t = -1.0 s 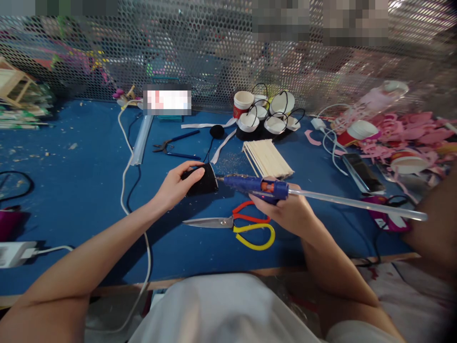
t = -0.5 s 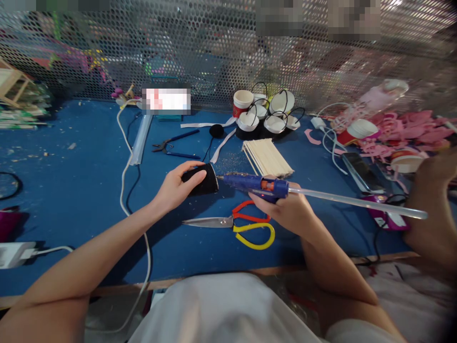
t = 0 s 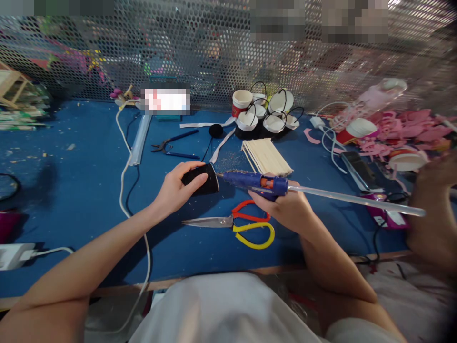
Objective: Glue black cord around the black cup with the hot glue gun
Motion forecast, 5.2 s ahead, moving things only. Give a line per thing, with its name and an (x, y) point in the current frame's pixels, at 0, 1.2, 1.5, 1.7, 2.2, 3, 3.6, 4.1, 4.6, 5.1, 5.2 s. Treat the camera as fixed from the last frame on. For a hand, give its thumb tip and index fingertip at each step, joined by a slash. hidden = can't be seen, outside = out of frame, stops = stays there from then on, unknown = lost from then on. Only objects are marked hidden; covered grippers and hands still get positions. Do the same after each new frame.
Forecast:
blue hot glue gun: (261, 184) (261, 181) (261, 180) (260, 178) (261, 181) (262, 180) (264, 185) (263, 188) (276, 173) (275, 148) (272, 149)
left hand: (205, 175)/(205, 166) (206, 180)/(205, 164) (207, 183)/(207, 166) (208, 185)/(208, 167) (207, 184)/(207, 166) (209, 188)/(210, 169) (206, 178)/(205, 165) (202, 172)/(203, 162) (197, 164)/(201, 162) (202, 170)/(202, 159) (201, 170)/(202, 159)
right hand: (254, 193)/(251, 190) (254, 191)/(250, 188) (253, 189)/(249, 187) (253, 187)/(251, 186) (253, 191)/(251, 187) (252, 188)/(251, 187) (256, 193)/(253, 192) (256, 196)/(253, 194) (264, 186)/(265, 187) (275, 153)/(282, 155) (275, 154)/(284, 155)

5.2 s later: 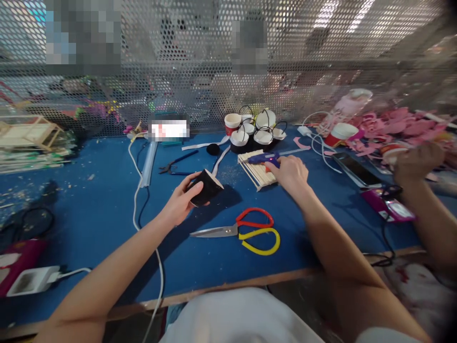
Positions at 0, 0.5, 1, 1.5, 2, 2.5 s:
black cup: (206, 188) (211, 193) (215, 200) (211, 195) (209, 196) (212, 202)
blue hot glue gun: (265, 159) (270, 167) stops
left hand: (203, 183)/(203, 174) (214, 195)/(207, 178) (221, 214)/(212, 188) (218, 206)/(208, 183) (212, 194)/(208, 184) (216, 196)/(213, 191)
right hand: (268, 163)/(277, 163) (225, 197)/(225, 181) (219, 195)/(220, 188) (218, 189)/(223, 186) (228, 175)/(230, 177) (225, 177)/(220, 173)

